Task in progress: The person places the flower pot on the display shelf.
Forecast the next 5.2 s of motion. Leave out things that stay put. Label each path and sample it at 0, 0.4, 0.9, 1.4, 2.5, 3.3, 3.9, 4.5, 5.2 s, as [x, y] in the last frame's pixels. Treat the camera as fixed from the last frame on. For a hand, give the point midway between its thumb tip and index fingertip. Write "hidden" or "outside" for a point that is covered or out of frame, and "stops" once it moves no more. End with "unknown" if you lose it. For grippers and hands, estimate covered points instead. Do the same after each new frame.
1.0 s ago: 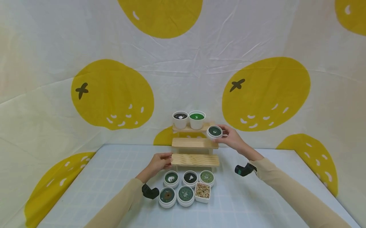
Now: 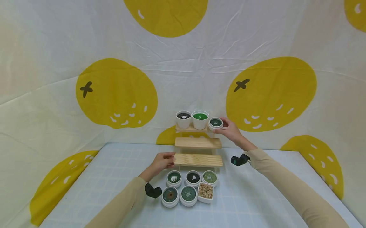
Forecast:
right hand: [215, 125] [216, 123] [216, 123] [222, 126] [220, 159] [217, 187] [212, 197] [211, 199] [209, 198]

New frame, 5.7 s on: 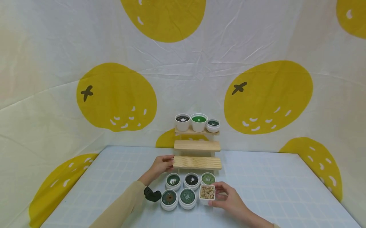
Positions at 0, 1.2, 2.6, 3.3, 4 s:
square white pot with pebbles: [207, 194] [198, 167] [186, 142] [184, 140] [183, 140]
right hand: [210, 195] [200, 167] [188, 141] stops

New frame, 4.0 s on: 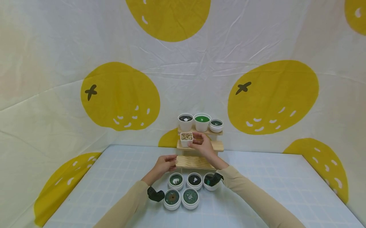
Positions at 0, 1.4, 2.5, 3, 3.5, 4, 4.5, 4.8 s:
right hand: [190, 139] [195, 157] [214, 177] [218, 181] [216, 182] [213, 182] [212, 184] [211, 185]

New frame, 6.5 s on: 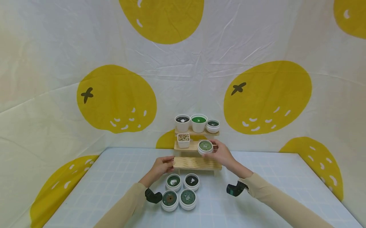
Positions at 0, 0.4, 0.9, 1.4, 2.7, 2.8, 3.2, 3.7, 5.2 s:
round white pot with light green top: [205, 148] [202, 143] [200, 141] stops
right hand: [205, 149] [201, 144] [199, 143] [200, 142] [202, 143] [203, 144] [205, 149] [205, 164] [194, 197]

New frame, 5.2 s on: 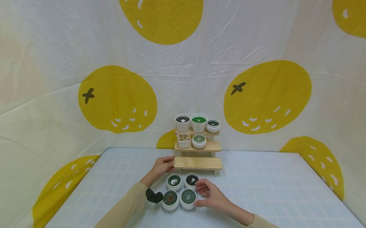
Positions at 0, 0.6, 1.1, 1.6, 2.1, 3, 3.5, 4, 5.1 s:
round white pot with teal top: [188, 198] [188, 198] [189, 200] [188, 200] [189, 201] [197, 198] [204, 186] [209, 173] [215, 154]
right hand: [194, 196] [190, 198] [188, 200] [187, 202] [189, 204] [196, 201] [204, 189] [209, 176] [215, 155]

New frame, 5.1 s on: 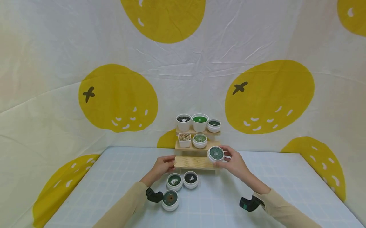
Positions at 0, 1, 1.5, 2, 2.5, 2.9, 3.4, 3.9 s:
round white pot with teal top: [216, 155] [217, 145] [215, 142] stops
right hand: [216, 155] [217, 145] [217, 144] [217, 142] [219, 142] [221, 145] [219, 153] [210, 165]

